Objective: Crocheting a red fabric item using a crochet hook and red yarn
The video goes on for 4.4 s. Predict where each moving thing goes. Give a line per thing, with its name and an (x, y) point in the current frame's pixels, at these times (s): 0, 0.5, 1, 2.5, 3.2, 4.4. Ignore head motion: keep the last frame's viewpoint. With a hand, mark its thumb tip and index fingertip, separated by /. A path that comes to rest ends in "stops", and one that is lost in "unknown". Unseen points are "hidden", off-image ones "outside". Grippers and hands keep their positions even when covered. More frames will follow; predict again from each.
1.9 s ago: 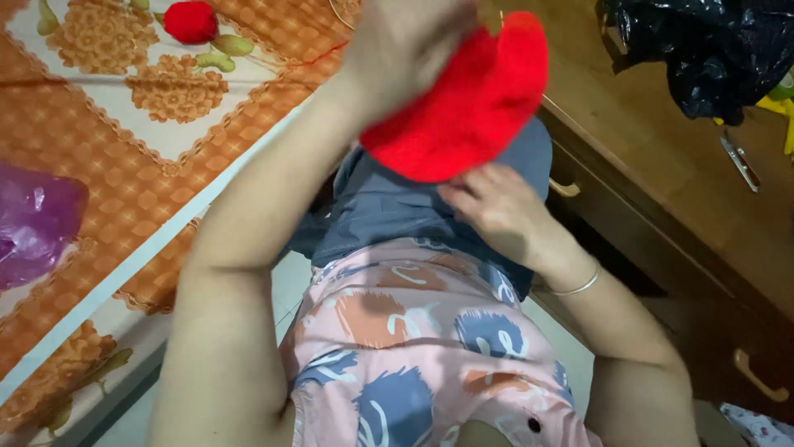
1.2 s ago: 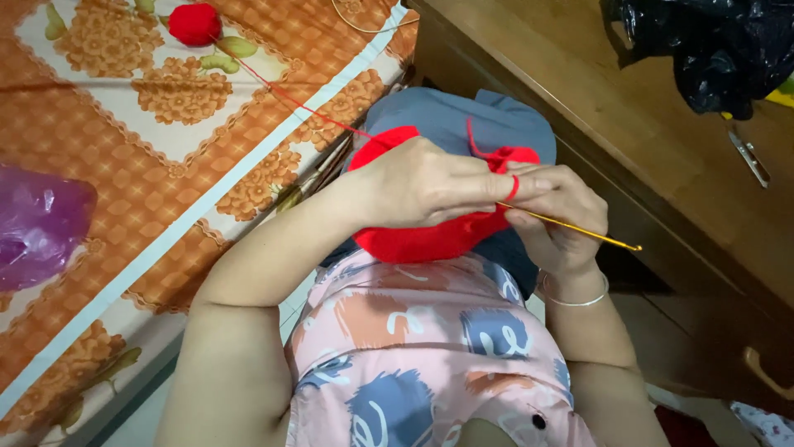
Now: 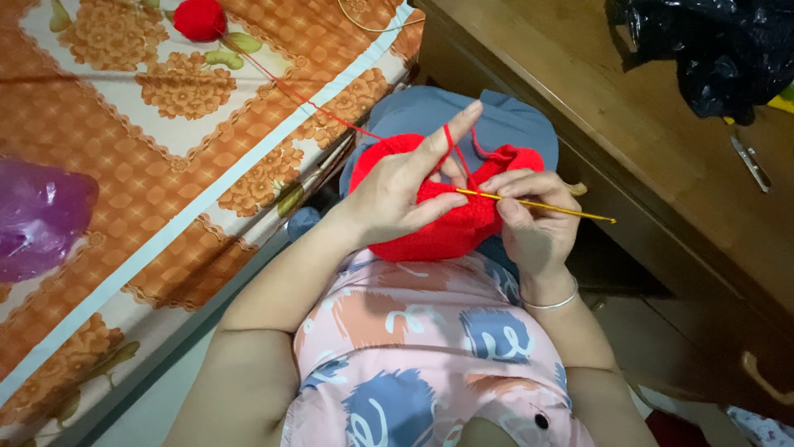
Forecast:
gold crochet hook: (536, 206) (536, 195) (543, 185) (573, 201) (549, 192) (556, 181)
left hand: (473, 205)/(475, 111) (472, 202)/(479, 102) (465, 202)/(473, 108) (466, 197)/(470, 99) (467, 195)/(461, 97) (454, 195)/(458, 110)
right hand: (497, 200)/(505, 196) (502, 197)/(505, 193) (503, 186)/(502, 185) (503, 199)/(511, 194) (502, 191)/(511, 187) (511, 191)/(515, 173)

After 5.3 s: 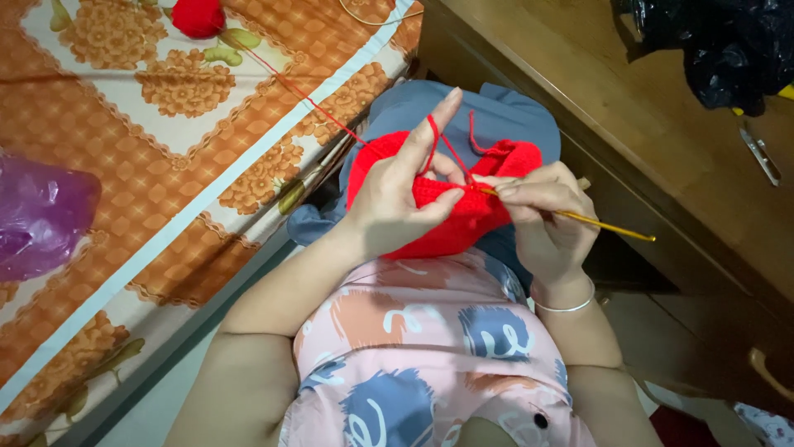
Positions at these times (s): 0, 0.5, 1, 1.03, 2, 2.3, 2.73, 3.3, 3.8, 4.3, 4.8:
red crocheted fabric piece: (447, 214) (448, 217) (450, 218) (451, 218) (452, 214) (438, 198) (451, 210) (454, 219) stops
gold crochet hook: (566, 214) (538, 227) (519, 230) (519, 229) (534, 195) (523, 165) (512, 173) (562, 195) (580, 208) (578, 211) (590, 167)
left hand: (455, 192)/(453, 100) (466, 176)/(431, 84) (467, 189)/(455, 105) (467, 189)/(455, 104) (469, 179)/(470, 121) (477, 188)/(489, 189) (467, 181)/(448, 120) (473, 190)/(469, 101) (471, 194)/(495, 112) (469, 195)/(499, 117) (474, 198)/(510, 124)
right hand: (509, 195)/(507, 197) (499, 197)/(489, 197) (475, 197)/(478, 207) (475, 197)/(477, 208) (499, 170)/(504, 169) (512, 158)/(513, 142) (526, 174)/(526, 162) (516, 183)/(513, 172) (527, 193)/(519, 190) (518, 188)/(515, 191) (535, 173)/(531, 168)

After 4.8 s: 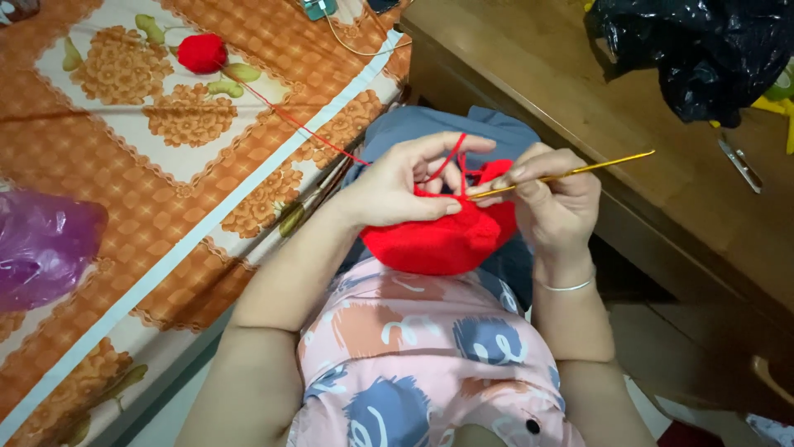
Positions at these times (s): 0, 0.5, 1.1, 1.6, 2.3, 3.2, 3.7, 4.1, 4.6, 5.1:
red crocheted fabric piece: (442, 232) (445, 230) (445, 229) (445, 227) (445, 224) (439, 226) (441, 226) (431, 213) (445, 229) (442, 230)
gold crochet hook: (561, 175) (540, 192) (538, 172) (555, 178) (528, 222) (515, 253) (526, 202) (504, 171) (527, 201) (548, 203)
left hand: (458, 209)/(487, 139) (476, 204)/(481, 139) (454, 199)/(462, 131) (449, 195)/(458, 127) (449, 189)/(454, 130) (444, 188)/(452, 132) (455, 186)/(461, 146) (452, 192)/(463, 193) (466, 192)/(457, 132) (455, 199)/(468, 136)
right hand: (512, 183)/(508, 179) (493, 181)/(494, 179) (510, 173)/(507, 164) (517, 176)/(513, 173) (476, 189)/(473, 189) (470, 228)/(481, 217) (498, 191)/(502, 184) (499, 168)/(500, 154) (490, 192)/(493, 190) (509, 192)/(503, 190)

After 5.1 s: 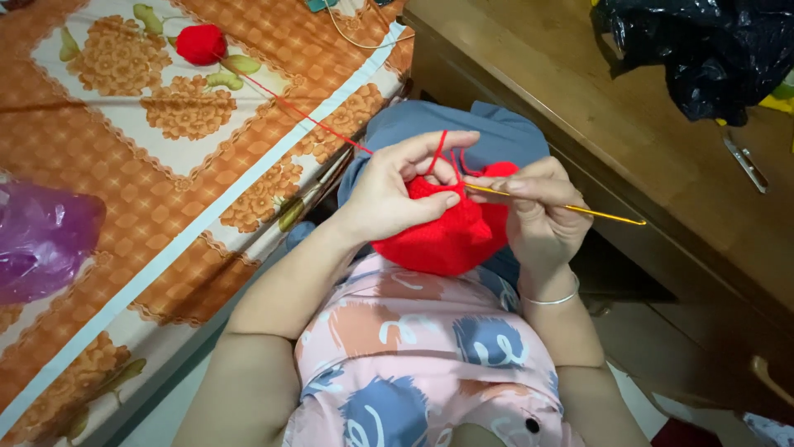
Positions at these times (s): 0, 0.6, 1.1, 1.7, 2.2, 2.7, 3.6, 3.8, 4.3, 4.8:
red crocheted fabric piece: (444, 230) (443, 234) (451, 231) (445, 229) (449, 229) (450, 229) (446, 227) (446, 227) (438, 214) (447, 229)
gold crochet hook: (553, 204) (553, 182) (548, 181) (548, 174) (556, 200) (537, 221) (536, 230) (537, 202) (511, 168) (532, 195)
left hand: (458, 198)/(472, 134) (470, 208)/(498, 149) (483, 196)/(491, 134) (461, 190)/(471, 123) (457, 185)/(465, 126) (458, 184)/(462, 123) (451, 179)/(453, 122) (459, 181)/(463, 127) (458, 186)/(469, 171) (469, 190)/(461, 126)
right hand: (514, 193)/(507, 190) (532, 185)/(525, 183) (520, 174)/(515, 168) (527, 167)/(520, 166) (514, 180)/(505, 181) (486, 187)/(476, 191) (508, 216)/(502, 209) (518, 195)/(513, 188) (507, 167)/(507, 151) (501, 186)/(501, 181)

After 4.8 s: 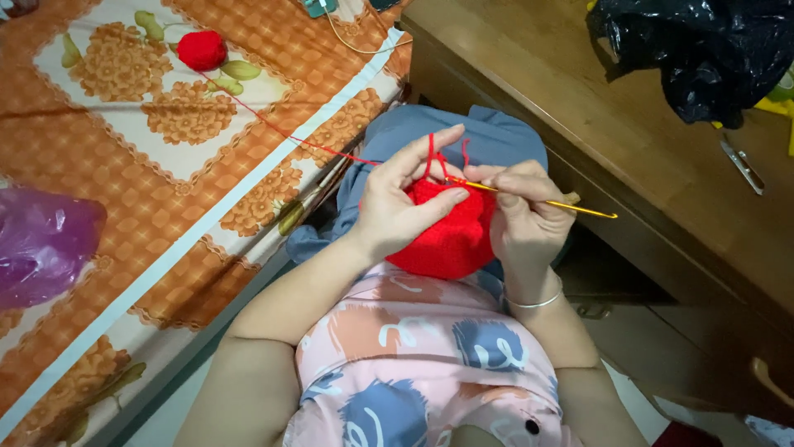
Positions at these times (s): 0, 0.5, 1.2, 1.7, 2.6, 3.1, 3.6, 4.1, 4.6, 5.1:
gold crochet hook: (531, 197) (559, 199) (536, 185) (529, 175) (554, 191) (542, 221) (516, 236) (549, 226) (538, 198) (524, 165)
left hand: (468, 193)/(460, 130) (454, 198)/(473, 135) (485, 194)/(496, 142) (457, 196)/(474, 128) (456, 194)/(463, 123) (455, 193)/(468, 140) (463, 196)/(454, 122) (450, 184)/(449, 110) (463, 186)/(462, 119) (465, 187)/(466, 154)
right hand: (500, 189)/(501, 184) (529, 186)/(519, 188) (521, 180)/(516, 176) (522, 169)/(515, 166) (537, 181)/(527, 182) (502, 194)/(495, 195) (492, 212)/(485, 215) (537, 215)/(525, 206) (524, 191)/(522, 179) (519, 161)/(523, 142)

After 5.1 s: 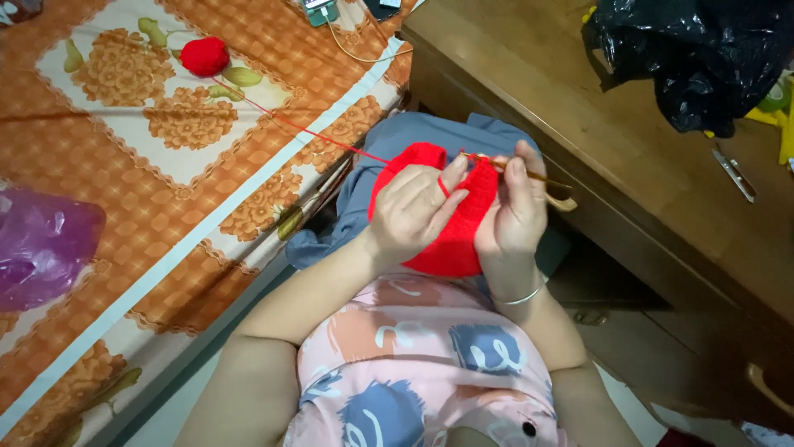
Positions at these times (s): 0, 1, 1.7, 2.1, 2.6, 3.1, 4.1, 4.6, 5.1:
red crocheted fabric piece: (444, 221) (444, 235) (431, 234) (430, 235) (437, 229) (427, 228) (422, 214) (418, 228) (416, 231)
gold crochet hook: (521, 171) (561, 195) (515, 194) (514, 175) (529, 158) (531, 177) (508, 183) (509, 195) (503, 207)
left hand: (463, 191)/(465, 160) (454, 201)/(482, 139) (469, 196)/(485, 157) (441, 232)/(465, 134) (448, 192)/(450, 136) (451, 180)/(447, 94) (311, 278)/(332, 235) (426, 195)/(408, 189) (378, 218)/(403, 222)
right hand: (516, 167)/(520, 149) (553, 188)/(538, 175) (501, 189)/(493, 182) (502, 177)/(496, 170) (513, 159)/(506, 158) (520, 170)/(512, 168) (482, 184)/(475, 181) (479, 193)/(471, 191) (475, 207)/(468, 207)

